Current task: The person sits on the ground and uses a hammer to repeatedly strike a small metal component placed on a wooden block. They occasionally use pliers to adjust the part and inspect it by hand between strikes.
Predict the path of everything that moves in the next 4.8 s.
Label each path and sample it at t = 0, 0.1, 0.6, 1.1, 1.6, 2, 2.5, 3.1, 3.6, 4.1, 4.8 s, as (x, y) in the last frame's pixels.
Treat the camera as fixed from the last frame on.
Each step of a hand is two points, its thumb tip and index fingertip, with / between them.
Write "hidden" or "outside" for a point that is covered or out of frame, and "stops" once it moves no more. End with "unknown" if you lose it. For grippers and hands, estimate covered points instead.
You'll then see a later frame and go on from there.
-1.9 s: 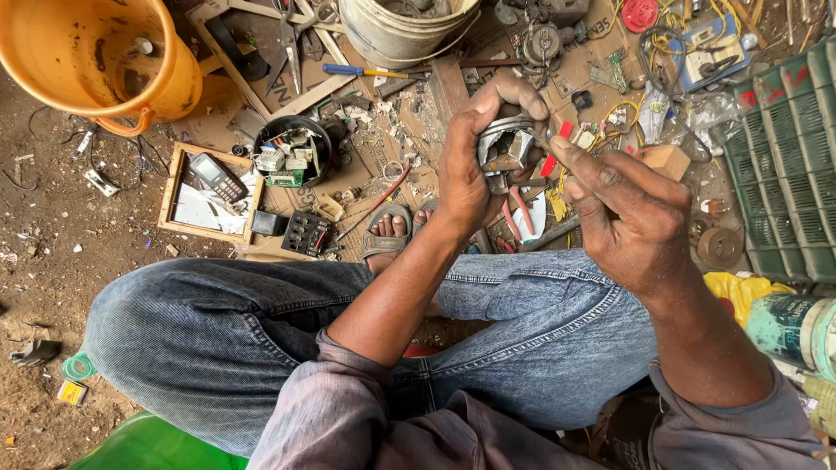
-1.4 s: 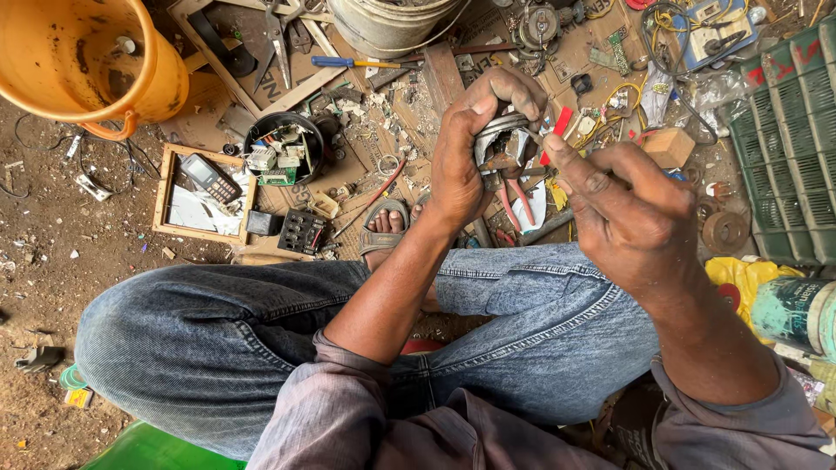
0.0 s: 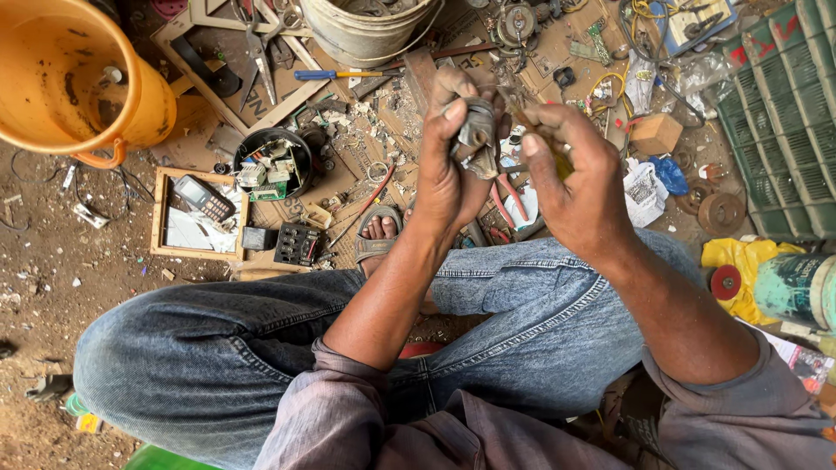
grey metal piston: (475, 136) (474, 130) (483, 127) (493, 124) (479, 121) (487, 114) (550, 98) (542, 112) (532, 123) (455, 114) (429, 122)
yellow-handled screwdriver: (546, 144) (544, 139) (552, 136) (557, 138) (615, 118) (597, 130) (604, 111) (628, 138) (586, 135) (544, 148) (491, 164)
red-handled pliers: (506, 193) (506, 193) (506, 193) (506, 193) (506, 193) (506, 193) (506, 193) (506, 193) (506, 193) (506, 193) (489, 171)
left hand: (459, 105)/(469, 101) (455, 97)/(465, 94) (460, 95)/(477, 79) (498, 102)/(508, 87) (456, 74)/(509, 88) (447, 74)/(507, 66) (533, 123)/(538, 76) (547, 157)/(530, 86) (541, 165)/(523, 93) (434, 97)/(452, 94) (408, 93)/(445, 115)
right hand: (530, 139)/(529, 115) (526, 139)/(528, 119) (514, 144)/(521, 118) (525, 138)/(537, 137) (583, 112)/(589, 108) (539, 134)/(562, 83) (585, 126)/(582, 82) (578, 124)/(599, 106) (539, 143)/(549, 118) unknown

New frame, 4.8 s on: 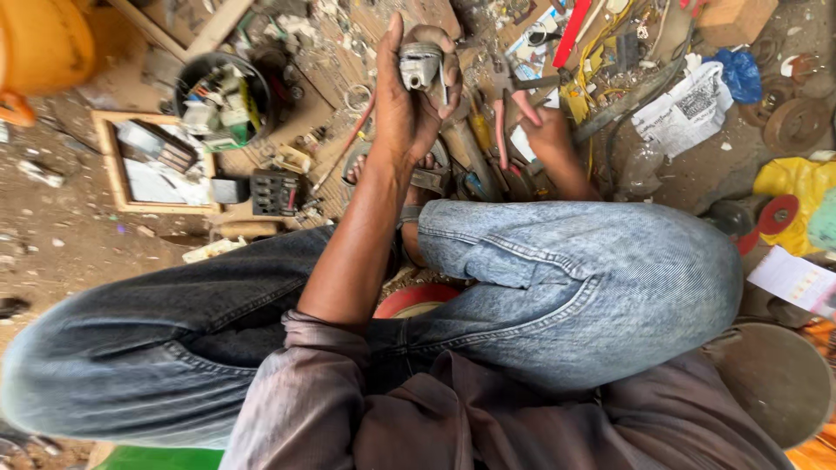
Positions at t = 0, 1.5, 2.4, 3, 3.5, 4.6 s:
grey metal piston: (422, 65) (409, 123) (446, 118) (454, 123) (462, 114) (404, 79)
red-handled pliers: (512, 111) outside outside outside outside (411, 464)
left hand: (387, 26)/(443, 51) (366, 90)/(415, 79) (385, 73)/(466, 79) (443, 94)/(483, 118) (427, 56)/(477, 96) (341, 25)/(419, 53)
right hand: (520, 122)/(525, 125) (528, 274)/(501, 221) (537, 309)/(531, 319) (519, 258)/(517, 264) (515, 251)/(513, 258) (509, 275)/(479, 213)

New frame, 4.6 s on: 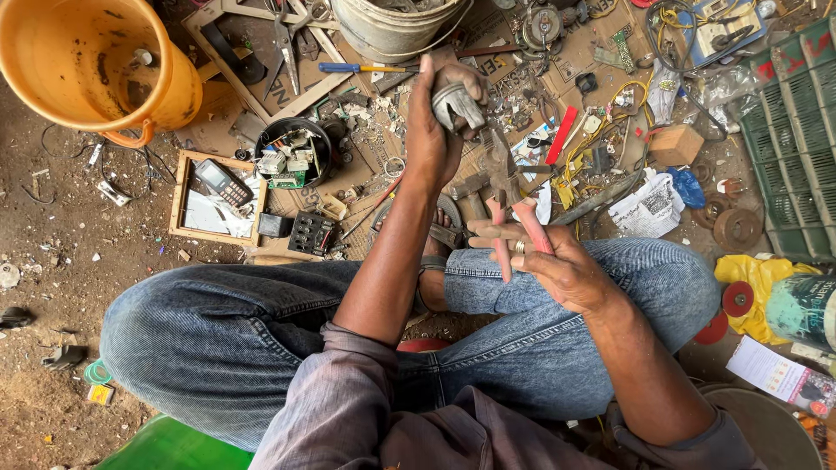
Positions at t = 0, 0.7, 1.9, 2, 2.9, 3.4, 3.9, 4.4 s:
grey metal piston: (456, 106) (541, 57) (463, 105) (459, 109) (463, 114) (461, 113) (460, 113) (465, 139)
red-handled pliers: (512, 209) (572, 163) (422, 121) (420, 122) (424, 114) (425, 117) (421, 119) (419, 150)
hammer: (475, 205) (475, 205) (515, 135) (521, 101) (496, 83) (491, 79) (491, 80) (495, 173)
left hand: (423, 63)/(469, 91) (513, 103)/(530, 79) (419, 134)/(411, 115) (419, 132)/(407, 113) (407, 129)/(411, 112) (419, 127)/(410, 111) (422, 131)/(406, 116) (417, 162)/(408, 140)
right hand: (516, 259)/(492, 216) (564, 216)/(544, 195) (509, 180)/(515, 169) (512, 148)/(523, 126) (497, 125)/(501, 104) (489, 118)/(491, 108) (488, 119)/(487, 112) (491, 210)/(501, 194)

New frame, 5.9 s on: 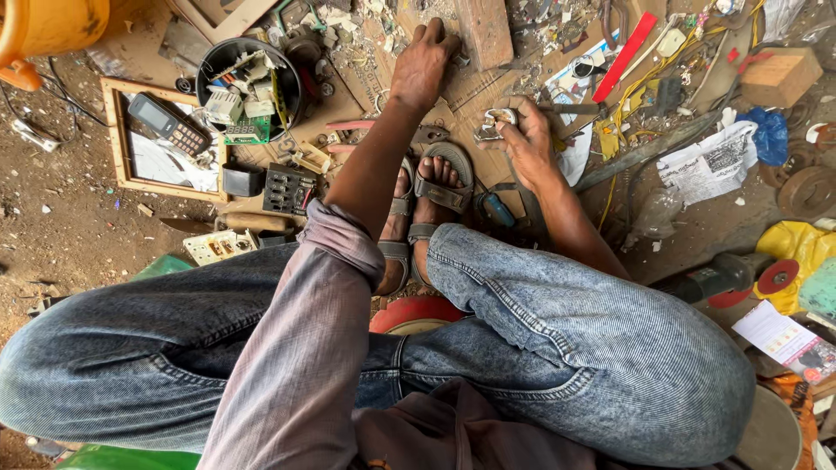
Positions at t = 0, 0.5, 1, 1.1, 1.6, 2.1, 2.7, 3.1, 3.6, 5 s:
grey metal piston: (496, 125) (495, 125) (480, 119) (477, 118) (463, 113) (554, 154) (627, 165) (672, 172) (674, 175) hidden
hammer: (528, 198) (528, 198) (528, 198) (528, 198) (528, 198) (528, 198) (528, 198) (528, 198) (528, 198) (501, 165)
small metal piece with pin: hidden hidden (391, 58) (383, 70) (401, 97) (441, 103) (488, 122) (499, 121) (507, 119) (482, 67)
left hand: (439, 65)/(454, 43) (435, 65)/(459, 46) (393, 63)/(384, 63) (388, 74)/(379, 71) (406, 97)/(404, 89) (438, 106)/(448, 104) (479, 115)/(487, 132) (493, 122)/(497, 129) (500, 130)/(506, 133) (469, 72)/(472, 68)
right hand: (499, 122)/(498, 103) (497, 123)/(495, 106) (445, 93)/(447, 73) (443, 77)/(441, 46) (460, 90)/(459, 84) (606, 129)/(554, 123) (684, 151)/(655, 135) (727, 163)/(712, 138) (700, 177)/(710, 144) (504, 200)/(521, 182)

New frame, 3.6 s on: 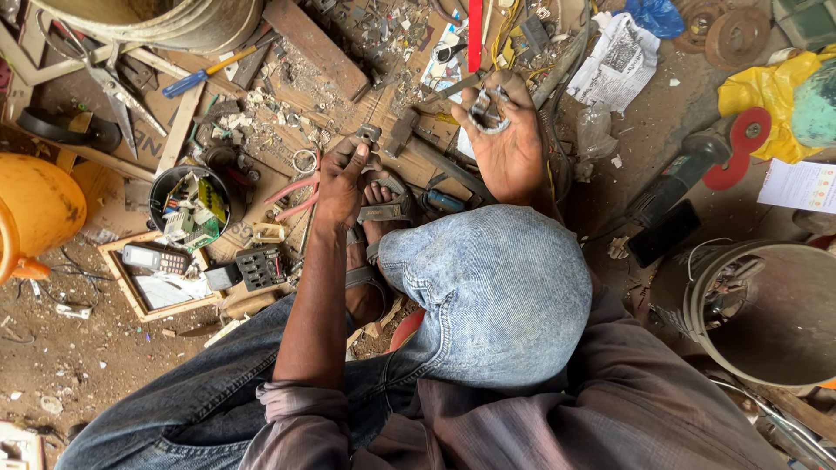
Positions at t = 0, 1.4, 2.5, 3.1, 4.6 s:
hammer: (426, 150) (422, 171) (367, 112) (413, 169) hidden
small metal piece with pin: (367, 134) (343, 105) (327, 109) (332, 100) hidden
left hand: (365, 145)/(375, 145) (335, 114)/(337, 110) (329, 109)/(331, 108) (328, 116)/(329, 94) (325, 167)/(302, 150)
right hand: (508, 102)/(496, 73) (434, 199)/(440, 177) (397, 139)/(388, 104) (426, 191)/(426, 165) (441, 105)/(426, 57)

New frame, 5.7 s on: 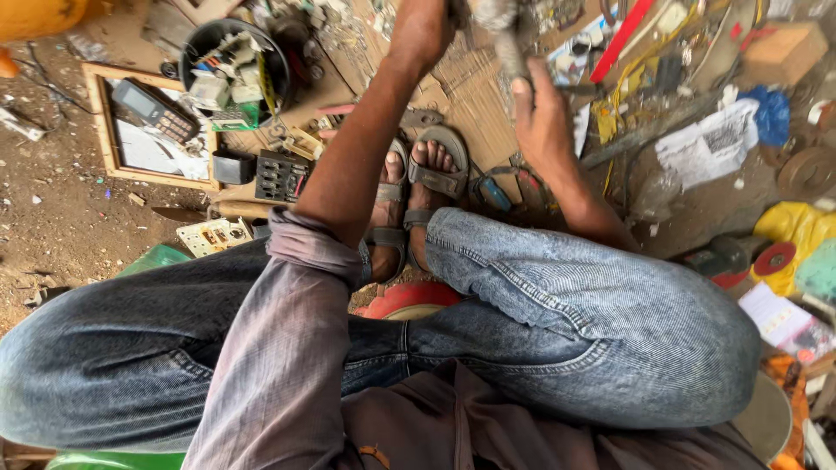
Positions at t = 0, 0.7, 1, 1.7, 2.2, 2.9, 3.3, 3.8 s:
hammer: (508, 50) (523, 56) (519, 57) (508, 140) (494, 156) stops
small metal piece with pin: (457, 13) (472, 20) (474, 32) (476, 20) (504, 83) (502, 116) (421, 96) (393, 79)
left hand: (453, 23)/(457, 22) (459, 38)/(452, 22) (459, 38)/(448, 15) (440, 38)/(432, 30) (497, 98)/(500, 89) (506, 118)/(510, 106) (439, 98)/(435, 107) (406, 79)/(404, 70)
right hand: (520, 89)/(525, 68) (523, 97)/(521, 78) (525, 98)/(521, 78) (512, 163)/(518, 151) (550, 141)/(535, 128) outside (539, 177)/(533, 162) (538, 176)/(531, 167)

